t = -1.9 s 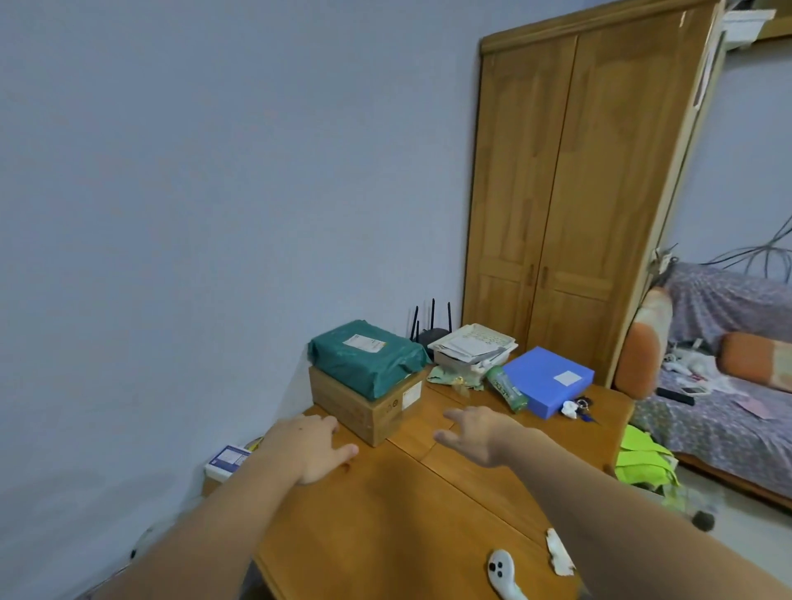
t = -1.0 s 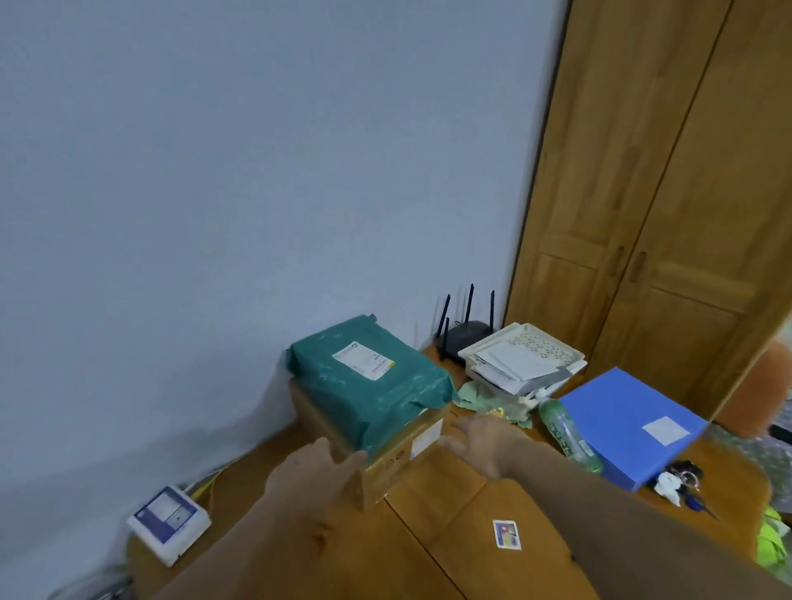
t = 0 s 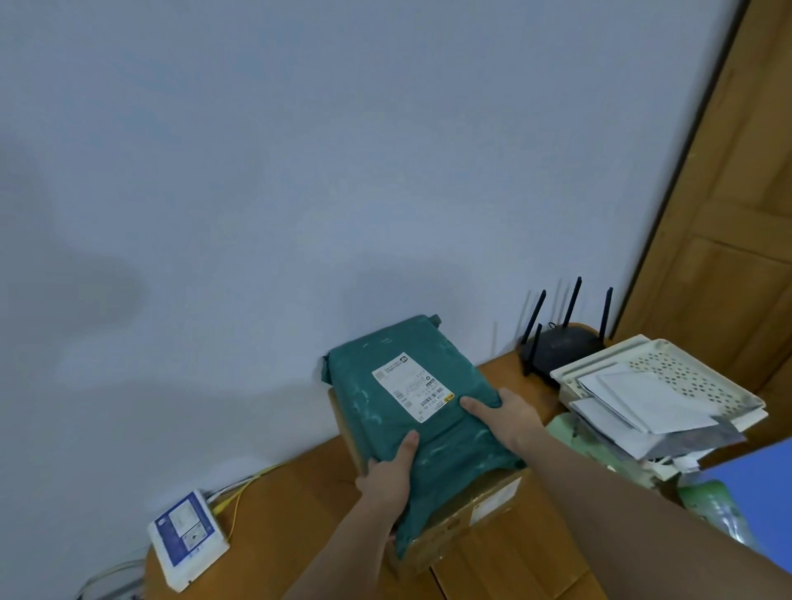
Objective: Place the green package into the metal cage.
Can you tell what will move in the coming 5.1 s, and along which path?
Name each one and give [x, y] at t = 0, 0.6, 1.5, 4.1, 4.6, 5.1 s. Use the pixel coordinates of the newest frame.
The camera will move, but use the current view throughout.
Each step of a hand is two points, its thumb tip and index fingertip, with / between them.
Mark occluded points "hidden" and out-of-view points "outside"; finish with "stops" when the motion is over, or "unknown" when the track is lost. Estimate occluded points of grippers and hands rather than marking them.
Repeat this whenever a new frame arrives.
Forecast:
green plastic package: [418, 411] [413, 409] [188, 484] outside outside hidden
left hand: [411, 425]/[384, 461] [410, 428]/[386, 465] outside outside outside outside
right hand: [458, 395]/[482, 407] [460, 397]/[482, 407] outside outside outside outside

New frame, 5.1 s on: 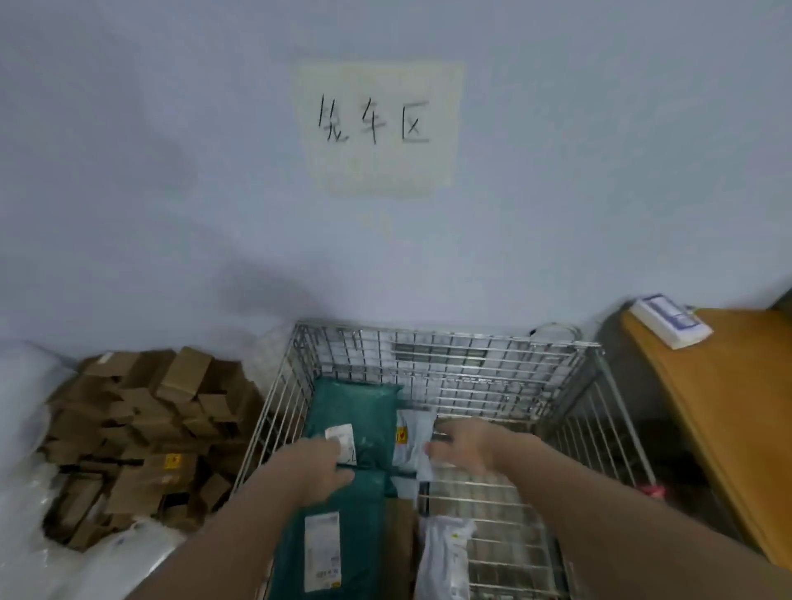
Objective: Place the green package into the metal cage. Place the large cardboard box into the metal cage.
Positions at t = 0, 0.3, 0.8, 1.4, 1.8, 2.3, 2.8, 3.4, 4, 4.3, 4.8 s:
left hand: [355, 469]/[338, 448] [481, 267]/[441, 243] outside outside outside outside outside outside outside outside outside
right hand: [420, 442]/[437, 424] [608, 258]/[609, 237] outside outside outside outside outside outside outside outside outside

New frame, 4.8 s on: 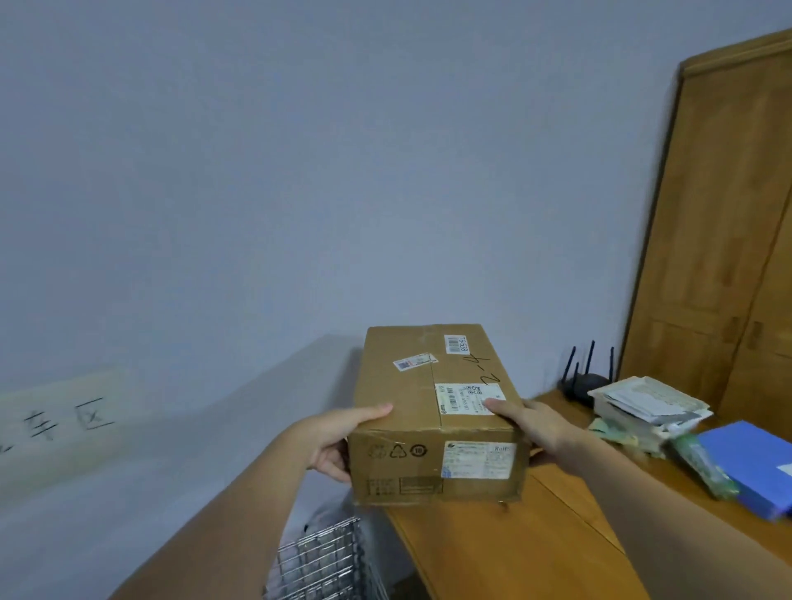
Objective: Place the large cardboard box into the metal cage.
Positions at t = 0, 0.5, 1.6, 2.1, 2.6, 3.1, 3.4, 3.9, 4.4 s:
large cardboard box marked 2-4: [437, 411] [246, 512] outside outside outside outside outside outside outside
left hand: [401, 412]/[377, 437] [184, 579]/outside outside outside outside outside outside outside outside
right hand: [486, 400]/[495, 410] [309, 485]/[318, 494] outside outside outside outside outside [36, 563]/[91, 509] [102, 468]/[139, 427]

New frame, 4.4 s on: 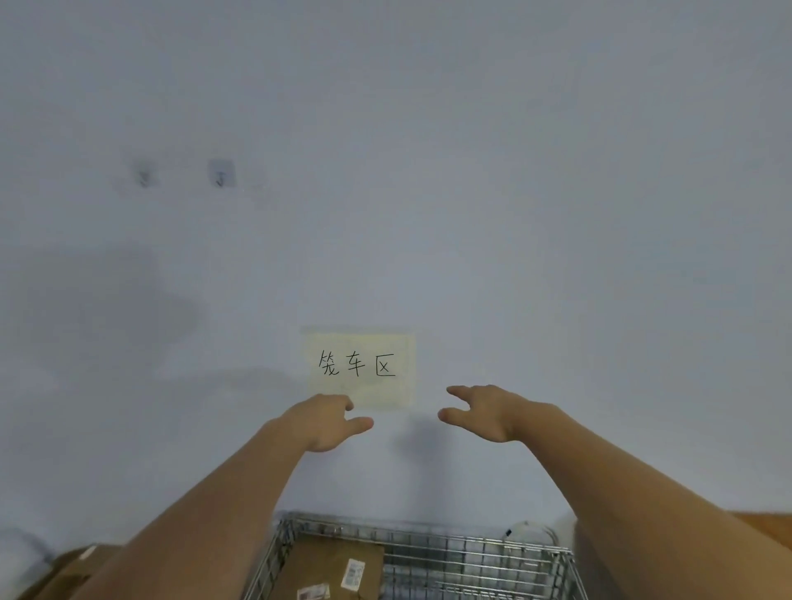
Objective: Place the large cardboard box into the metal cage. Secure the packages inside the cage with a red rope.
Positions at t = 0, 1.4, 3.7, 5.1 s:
red rope: outside outside outside [541, 575]
left hand: [370, 418]/[348, 404] outside outside outside
right hand: [441, 409]/[451, 385] outside outside outside

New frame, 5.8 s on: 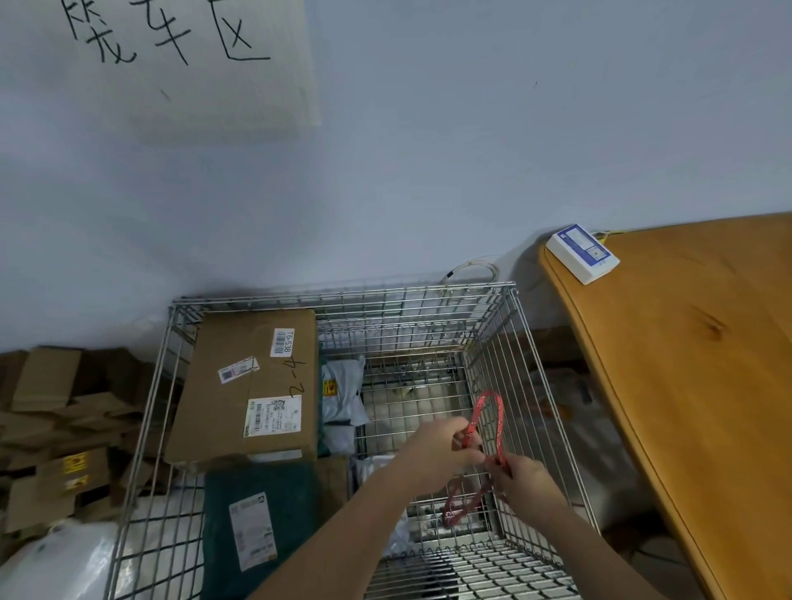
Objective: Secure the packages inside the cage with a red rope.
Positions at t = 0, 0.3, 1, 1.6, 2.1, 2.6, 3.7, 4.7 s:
red rope: [485, 402] [511, 388] [486, 339] [330, 255] [256, 325] [220, 323] [221, 341] [225, 321]
left hand: [483, 457]/[480, 452] [501, 448]/[496, 445] [488, 407]/[490, 406] [264, 296]/[298, 306] [132, 288]/[164, 289] [126, 345]/[124, 335] [258, 326]/[266, 328] [263, 318]/[271, 313]
right hand: [488, 465]/[491, 484] [514, 459]/[514, 474] [497, 410]/[489, 414] [380, 328]/[353, 350] [381, 392]/[373, 384] [336, 310]/[331, 307] [289, 301]/[285, 314] [291, 305]/[283, 310]

